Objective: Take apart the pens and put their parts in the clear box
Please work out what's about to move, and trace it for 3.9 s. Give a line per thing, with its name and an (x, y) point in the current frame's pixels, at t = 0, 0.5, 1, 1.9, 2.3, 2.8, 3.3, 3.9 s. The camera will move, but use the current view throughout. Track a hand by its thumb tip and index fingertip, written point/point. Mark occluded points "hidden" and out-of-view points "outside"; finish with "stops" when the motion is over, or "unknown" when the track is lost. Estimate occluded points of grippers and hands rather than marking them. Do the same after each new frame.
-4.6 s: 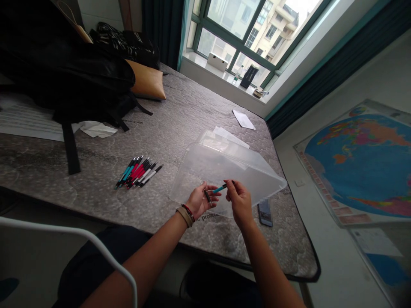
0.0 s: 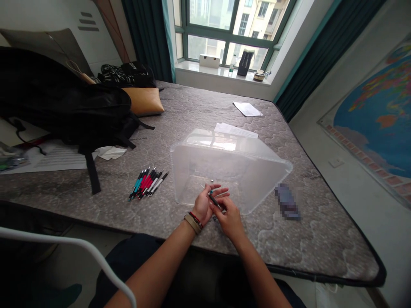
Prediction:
teal pen: (210, 193) (208, 193) (215, 197) (214, 198) (215, 197) (218, 199) (219, 198) (207, 188)
left hand: (208, 183)/(218, 186) (207, 183)/(217, 186) (213, 187)/(222, 188) (215, 184)/(219, 196) (215, 184)/(221, 197) (222, 188)/(226, 200) (221, 189)/(224, 196) (205, 183)/(210, 185)
right hand: (212, 204)/(211, 203) (220, 200)/(220, 200) (221, 198)/(220, 195) (216, 200)/(216, 195) (228, 194)/(222, 190) (221, 200)/(216, 195) (223, 198)/(220, 192) (222, 201)/(220, 201)

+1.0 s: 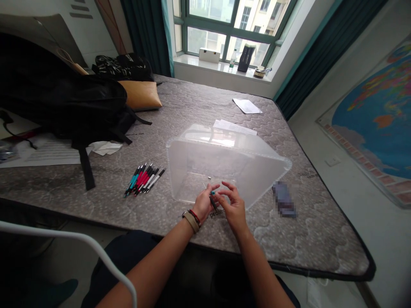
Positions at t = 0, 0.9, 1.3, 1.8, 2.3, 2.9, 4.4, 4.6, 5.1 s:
teal pen: (213, 194) (212, 195) (213, 194) (217, 196) (217, 196) (205, 186) (207, 181) (207, 181) (212, 180)
left hand: (211, 184)/(221, 185) (214, 182)/(217, 193) (214, 182)/(219, 195) (220, 186)/(224, 198) (219, 187)/(222, 194) (204, 180)/(209, 183) (208, 180)/(208, 181) (209, 181)/(208, 181) (221, 187)/(217, 188)
right hand: (219, 195)/(218, 193) (214, 197)/(214, 192) (226, 192)/(220, 188) (219, 198)/(215, 192) (221, 196)/(218, 189) (220, 199)/(218, 198) (212, 199)/(211, 197) (211, 200)/(210, 199) (219, 196)/(220, 197)

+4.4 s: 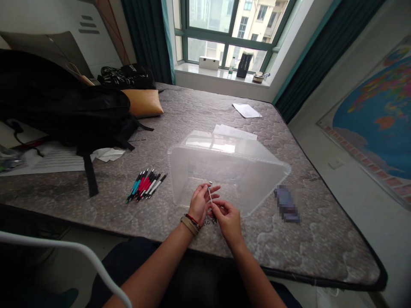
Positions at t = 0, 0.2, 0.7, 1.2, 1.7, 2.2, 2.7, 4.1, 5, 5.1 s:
teal pen: (208, 187) (208, 187) (213, 185) (212, 187) (215, 189) (212, 187) (210, 187) (213, 189) (220, 197) (217, 195)
black pen grip section: hidden hidden hidden (219, 200) (224, 200) (221, 198) (220, 197) (222, 196) (226, 193) (222, 191)
left hand: (209, 186)/(209, 187) (210, 186)/(209, 187) (222, 193)/(218, 193) (220, 191)/(214, 188) (223, 193)/(221, 192) (221, 191)/(219, 190) (218, 189)/(218, 189) (221, 191)/(220, 190) (218, 203)/(224, 205) (217, 200)/(222, 204)
right hand: (213, 205)/(212, 203) (212, 206)/(211, 205) (220, 202)/(222, 203) (219, 204)/(220, 200) (228, 198)/(227, 199) (227, 198)/(222, 199) (223, 200)/(225, 197) (224, 199)/(224, 201) (218, 189)/(219, 186) (214, 186)/(215, 182)

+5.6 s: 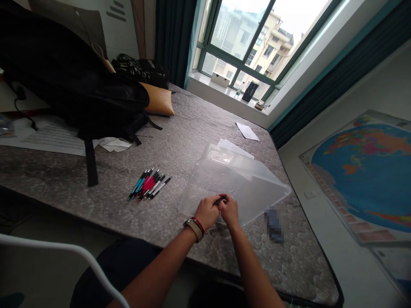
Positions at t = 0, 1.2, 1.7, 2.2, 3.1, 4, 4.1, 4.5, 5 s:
teal pen: (218, 201) (225, 217) (227, 218) (227, 218) (227, 221) (225, 225) (228, 229) (228, 246) (140, 252)
black pen grip section: (222, 198) (229, 218) (230, 220) (230, 219) (230, 222) hidden hidden hidden hidden
left hand: (217, 207)/(222, 211) (221, 219)/(227, 215) (226, 221)/(227, 217) (228, 221)/(228, 219) (227, 222)/(227, 220) (239, 230)/(228, 234) (239, 235)/(229, 236) (243, 257)/(228, 252) (148, 268)/(143, 252)
right hand: (217, 198)/(217, 198) (235, 218)/(229, 224) (236, 218)/(229, 225) (235, 218)/(230, 228) (234, 219)/(229, 232) (225, 225)/(223, 228) (222, 227)/(221, 221) (218, 227)/(219, 214) (217, 224)/(219, 214)

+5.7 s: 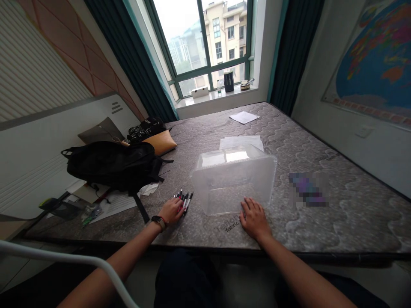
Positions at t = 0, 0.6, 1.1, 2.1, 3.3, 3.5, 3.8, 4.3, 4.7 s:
black pen: hidden hidden (201, 221) (233, 202) (236, 204) (237, 206) (230, 200) (239, 209) (237, 206)
silver pen tip: hidden hidden hidden hidden hidden hidden (247, 198) (224, 188) (224, 188)
left hand: (185, 209)/(184, 208) (193, 200)/(190, 200) (201, 224)/(200, 220) (236, 204)/(234, 202) (236, 206)/(235, 208) (237, 207)/(236, 208) (231, 201)/(232, 203) (240, 208)/(242, 210) (237, 204)/(242, 211)
right hand: (243, 213)/(241, 203) (244, 214)/(241, 204) (244, 213)/(241, 204) (235, 195)/(242, 210) (239, 202)/(241, 206) (240, 200)/(244, 210) (245, 196)/(248, 197) (250, 190)/(246, 192) (237, 199)/(242, 211)

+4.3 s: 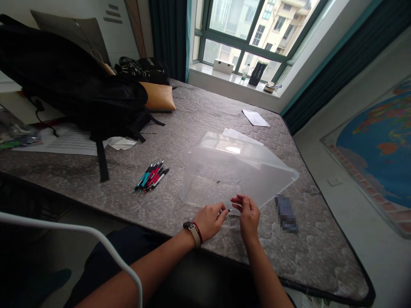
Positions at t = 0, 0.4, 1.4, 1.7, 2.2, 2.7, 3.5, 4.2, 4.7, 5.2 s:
black pen: (224, 211) (224, 208) (222, 206) (225, 206) (223, 206) (221, 206) (222, 206) (223, 206) (227, 205) (230, 200)
left hand: (228, 211)/(227, 213) (226, 206)/(227, 215) (226, 211)/(224, 209) (226, 208)/(225, 209) (223, 205)/(222, 212) (224, 208)/(222, 205) (222, 206)/(219, 211) (223, 210)/(221, 211) stops
right hand: (245, 197)/(237, 196) (227, 201)/(225, 213) (227, 200)/(225, 214) (231, 198)/(229, 215) (229, 200)/(228, 208) (225, 203)/(226, 205) (227, 202)/(227, 204) (228, 203)/(229, 201) (229, 207)/(231, 194) (239, 199)/(240, 196)

